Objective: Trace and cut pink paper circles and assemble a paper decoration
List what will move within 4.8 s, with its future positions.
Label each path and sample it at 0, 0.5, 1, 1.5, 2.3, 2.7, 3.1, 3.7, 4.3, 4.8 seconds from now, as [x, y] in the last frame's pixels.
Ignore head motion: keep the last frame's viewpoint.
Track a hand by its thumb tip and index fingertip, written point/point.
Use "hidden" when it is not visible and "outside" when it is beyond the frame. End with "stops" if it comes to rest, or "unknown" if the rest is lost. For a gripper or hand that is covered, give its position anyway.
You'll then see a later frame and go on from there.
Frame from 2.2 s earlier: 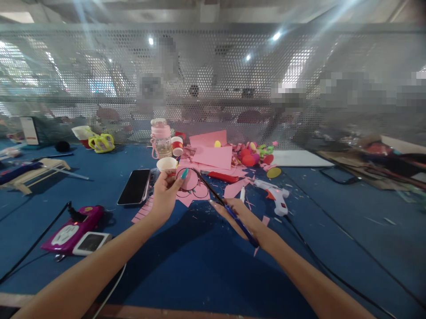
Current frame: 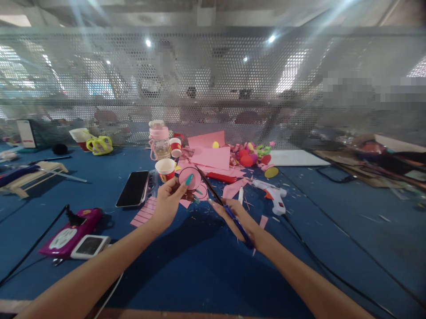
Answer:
left hand: [189, 182]/[190, 184] [189, 180]/[189, 183] [191, 182]/[190, 186] [188, 181]/[188, 185] [187, 180]/[187, 183] [190, 181]/[190, 181] [191, 183]/[191, 184] [189, 182]/[188, 181] [188, 182]/[186, 178] [187, 181]/[182, 175]

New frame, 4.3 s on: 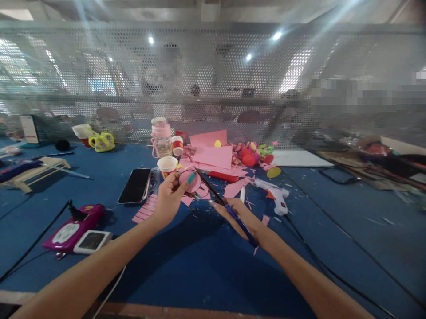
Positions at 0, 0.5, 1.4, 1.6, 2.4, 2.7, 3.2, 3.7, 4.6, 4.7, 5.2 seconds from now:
left hand: [191, 180]/[189, 177] [190, 179]/[185, 173] [194, 180]/[192, 177] [195, 180]/[194, 181] [197, 182]/[195, 184] [195, 182]/[195, 183] [194, 181]/[194, 182] [192, 179]/[192, 180] [193, 181]/[192, 184] stops

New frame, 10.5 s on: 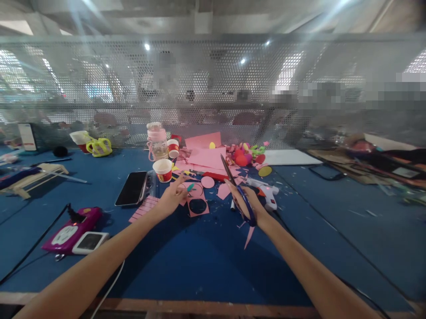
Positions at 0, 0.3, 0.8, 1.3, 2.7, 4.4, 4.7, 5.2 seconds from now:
blue-handled scissors: [237, 188] [237, 188] [230, 191] [230, 192] [218, 190] [208, 164] stops
pink paper piece with traced circles: [192, 190] [192, 190] [189, 191] hidden [190, 159] stops
narrow pink paper strips: hidden hidden hidden hidden hidden [180, 150] [188, 167] [198, 184]
left hand: [189, 188]/[189, 176] [183, 192]/[178, 176] [183, 188]/[182, 183] unknown
right hand: [226, 185]/[235, 200] [226, 185]/[234, 200] [223, 188]/[231, 201] [227, 192]/[229, 201] [218, 199]/[224, 207] [180, 152]/[179, 150] [193, 168]/[183, 165] [207, 194]/[195, 194]

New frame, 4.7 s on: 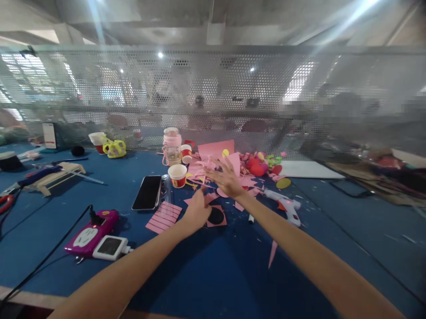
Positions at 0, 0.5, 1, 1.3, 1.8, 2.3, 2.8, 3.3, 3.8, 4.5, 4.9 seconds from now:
narrow pink paper strips: [207, 175] [219, 195] [218, 199] [215, 198] stops
left hand: [211, 203]/[209, 187] [213, 192]/[215, 189] [215, 195]/[216, 192] [212, 190]/[213, 191] [205, 186]/[202, 183] [213, 192]/[211, 181] [211, 190]/[206, 186] [213, 191]/[212, 188] [209, 190]/[212, 184] [209, 191]/[212, 187] [207, 192]/[209, 189]
right hand: [212, 177]/[202, 173] [229, 206]/[216, 205] [226, 210]/[213, 209] [227, 210]/[212, 206] [211, 209]/[218, 206] [217, 204]/[216, 205] [218, 208]/[211, 205] [212, 210]/[210, 206] [212, 208]/[210, 203] [212, 209]/[211, 204] [211, 211]/[211, 210]

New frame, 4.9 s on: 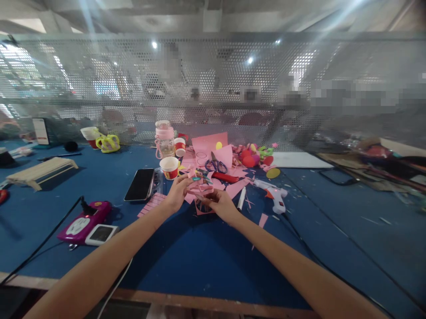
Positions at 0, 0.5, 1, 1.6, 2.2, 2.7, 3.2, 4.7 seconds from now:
narrow pink paper strips: [202, 185] [203, 184] [202, 184] [205, 182] [202, 182] [192, 179] hidden [186, 175]
left hand: [195, 180]/[197, 178] [195, 178]/[201, 175] [203, 188]/[202, 177] [205, 190]/[201, 177] [204, 186]/[198, 178] [198, 182]/[192, 175] unknown
right hand: [198, 198]/[199, 197] [200, 196]/[200, 196] [199, 197]/[200, 199] [204, 192]/[204, 189] [202, 191]/[201, 189] [217, 192]/[217, 179] [213, 192]/[212, 180] [214, 180]/[214, 172]

